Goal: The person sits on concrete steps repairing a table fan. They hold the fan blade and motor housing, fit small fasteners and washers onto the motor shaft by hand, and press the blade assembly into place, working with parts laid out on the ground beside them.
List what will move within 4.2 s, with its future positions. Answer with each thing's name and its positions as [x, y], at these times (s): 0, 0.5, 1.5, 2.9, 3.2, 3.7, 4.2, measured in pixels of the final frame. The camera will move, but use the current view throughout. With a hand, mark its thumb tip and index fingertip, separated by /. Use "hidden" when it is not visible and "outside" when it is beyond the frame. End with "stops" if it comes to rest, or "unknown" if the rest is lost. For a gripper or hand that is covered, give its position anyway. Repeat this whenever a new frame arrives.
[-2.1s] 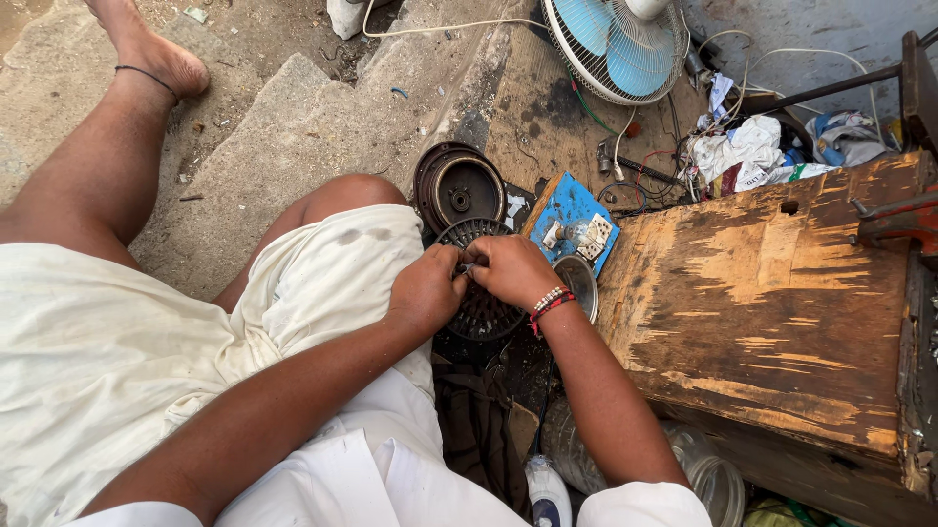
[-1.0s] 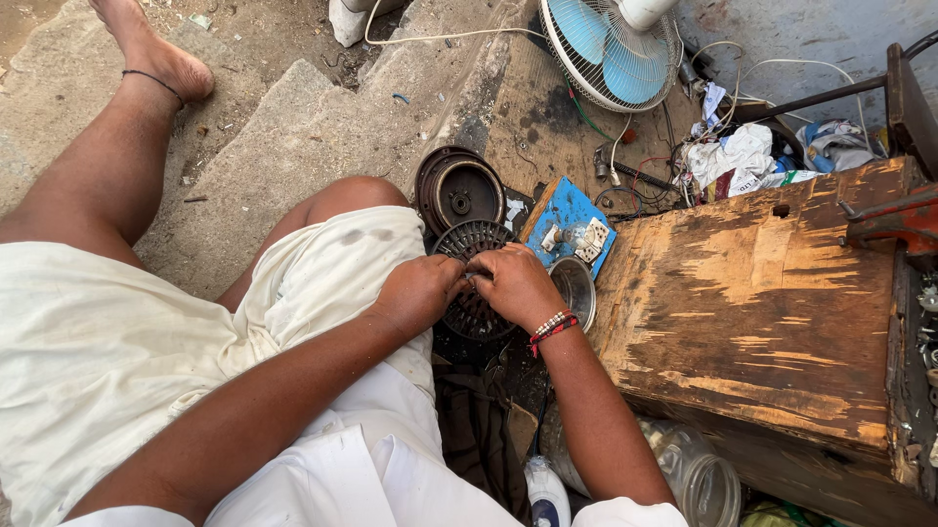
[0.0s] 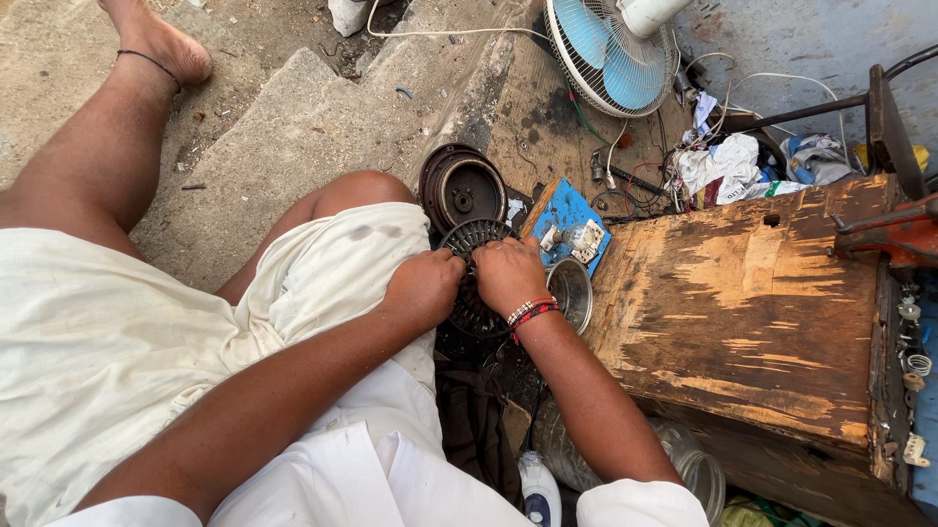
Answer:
left hand: [446, 284]/[452, 278] [455, 278]/[454, 275] [458, 262]/[458, 258] [445, 295]/[467, 267] [443, 297]/[465, 268] [451, 296]/[467, 281] [446, 289]/[464, 277]
right hand: [488, 269]/[483, 268] [483, 268]/[480, 269] [474, 272]/[472, 274] [471, 310]/[478, 271] [468, 312]/[473, 276] [490, 329]/[492, 311] [481, 319]/[487, 302]

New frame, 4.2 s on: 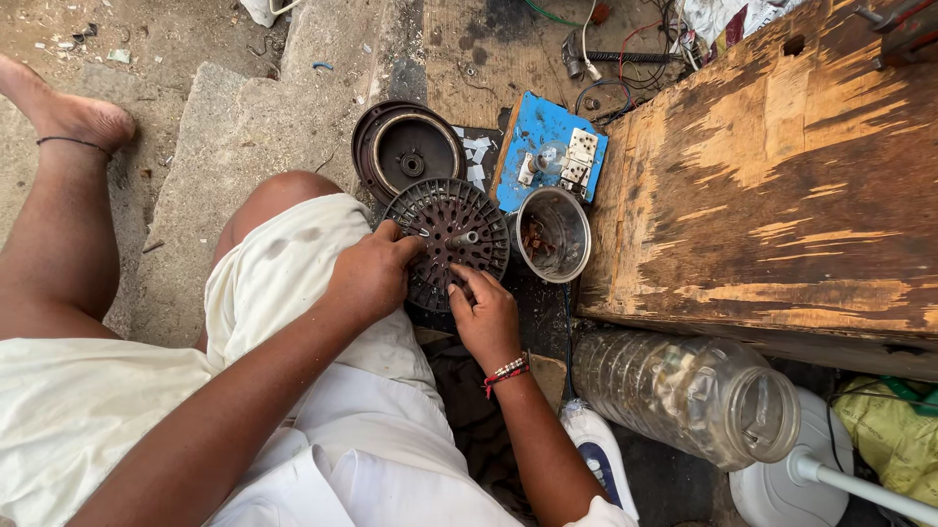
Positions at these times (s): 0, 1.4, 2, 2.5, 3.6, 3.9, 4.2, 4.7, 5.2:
small white insulation paper piece: hidden hidden hidden hidden [373, 177] [361, 223] [356, 237] [354, 238] [360, 247]
left hand: [402, 268]/[420, 247] [422, 238]/[397, 240] [381, 250]/[372, 242] [363, 230]/[362, 224] [366, 182]/[371, 183] [351, 222]/[355, 221] [345, 240]/[350, 241] [340, 243]/[332, 239] [350, 247]/[346, 248]
right hand: [452, 287]/[455, 266] [453, 283]/[456, 267] [471, 59]/[478, 61] [454, 122]/[450, 112] [375, 188]/[381, 176] [376, 220]/[370, 217] [372, 232]/[369, 230] [362, 236]/[364, 234] [368, 247]/[366, 239]

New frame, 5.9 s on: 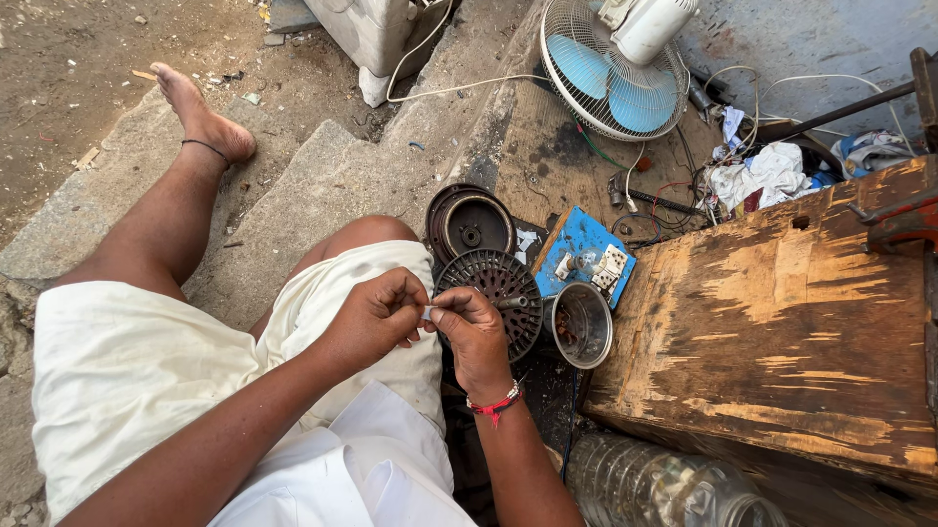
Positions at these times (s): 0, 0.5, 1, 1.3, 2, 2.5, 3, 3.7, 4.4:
small white insulation paper piece: [428, 313] [423, 311] [419, 325] [430, 326] [439, 338] [449, 367] [484, 325] [473, 314] [472, 313]
left hand: [419, 308]/[423, 307] [417, 306]/[420, 303] [409, 323]/[410, 316] [420, 329]/[423, 326] [430, 343]/[437, 341] [438, 370]/[445, 366] [461, 330]/[470, 311] [461, 316]/[470, 316] [460, 316]/[468, 313]
right hand: [438, 311]/[439, 303] [433, 310]/[432, 301] [425, 335]/[420, 314] [436, 332]/[433, 319] [445, 349]/[447, 335] [455, 378]/[454, 361] [483, 333]/[487, 321] [482, 323]/[479, 312] [484, 321]/[479, 308]

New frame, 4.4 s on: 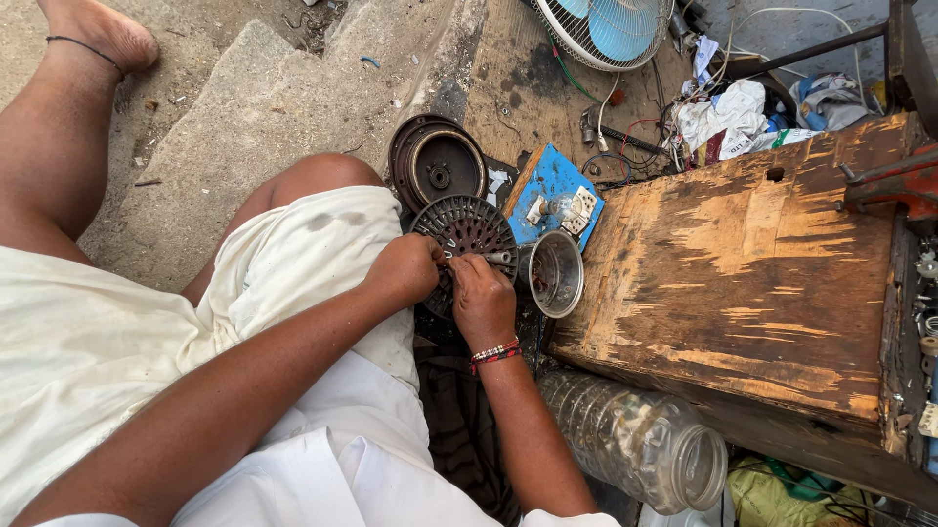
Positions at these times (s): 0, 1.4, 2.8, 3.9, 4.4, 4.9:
left hand: [430, 266]/[438, 262] [423, 287]/[441, 271] [436, 270]/[432, 261] stops
right hand: [458, 273]/[454, 260] [455, 295]/[452, 266] [463, 292]/[465, 276] [449, 291]/[450, 275] [450, 288]/[450, 273] [443, 293]/[441, 282]

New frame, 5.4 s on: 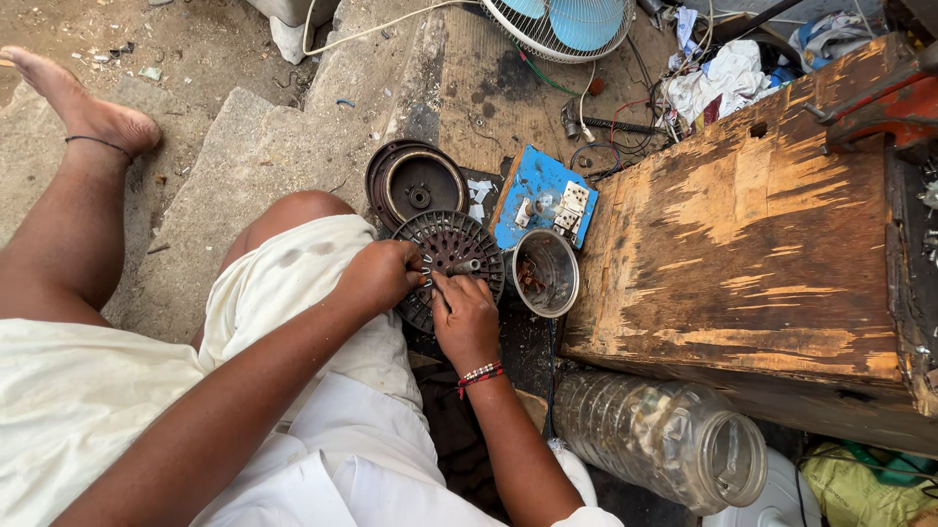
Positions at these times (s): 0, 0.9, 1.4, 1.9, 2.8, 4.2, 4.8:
small white insulation paper piece: hidden hidden hidden hidden hidden [396, 295] [397, 317]
left hand: [419, 278]/[414, 269] [419, 274]/[410, 271] [426, 284]/[408, 276] [411, 264]/[397, 265] [411, 258]/[399, 262] [389, 295]/[390, 300] [389, 307]/[388, 304]
right hand: [436, 293]/[436, 274] [434, 303]/[428, 282] [533, 241]/[527, 223] [480, 177]/[471, 171] [469, 163]/[464, 156] [408, 294]/[404, 288] [406, 308]/[406, 301]

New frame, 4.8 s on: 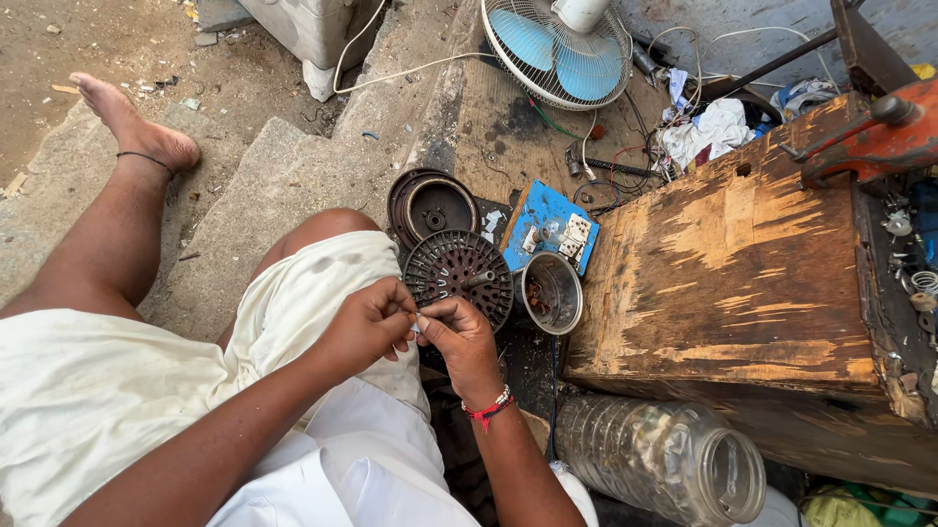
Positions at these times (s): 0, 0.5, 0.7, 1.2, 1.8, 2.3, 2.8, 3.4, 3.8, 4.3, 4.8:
small white insulation paper piece: [418, 326] [416, 323] [416, 325] [418, 324] [431, 356] [459, 317] [451, 308] [447, 303] hidden hidden hidden
left hand: [411, 316]/[410, 314] [407, 324]/[409, 319] [408, 329]/[411, 321] [408, 327]/[412, 322] [424, 356]/[422, 354] [430, 317]/[437, 305] [438, 312]/[449, 303] [441, 310]/[448, 307] [439, 313]/[447, 313] [433, 312]/[446, 311] [433, 308]/[444, 305]
right hand: [426, 319]/[426, 312] [417, 340]/[421, 330] [418, 342]/[421, 333] [423, 334]/[426, 326] [434, 367]/[437, 348] [462, 322]/[465, 315] [458, 312]/[456, 302] stops

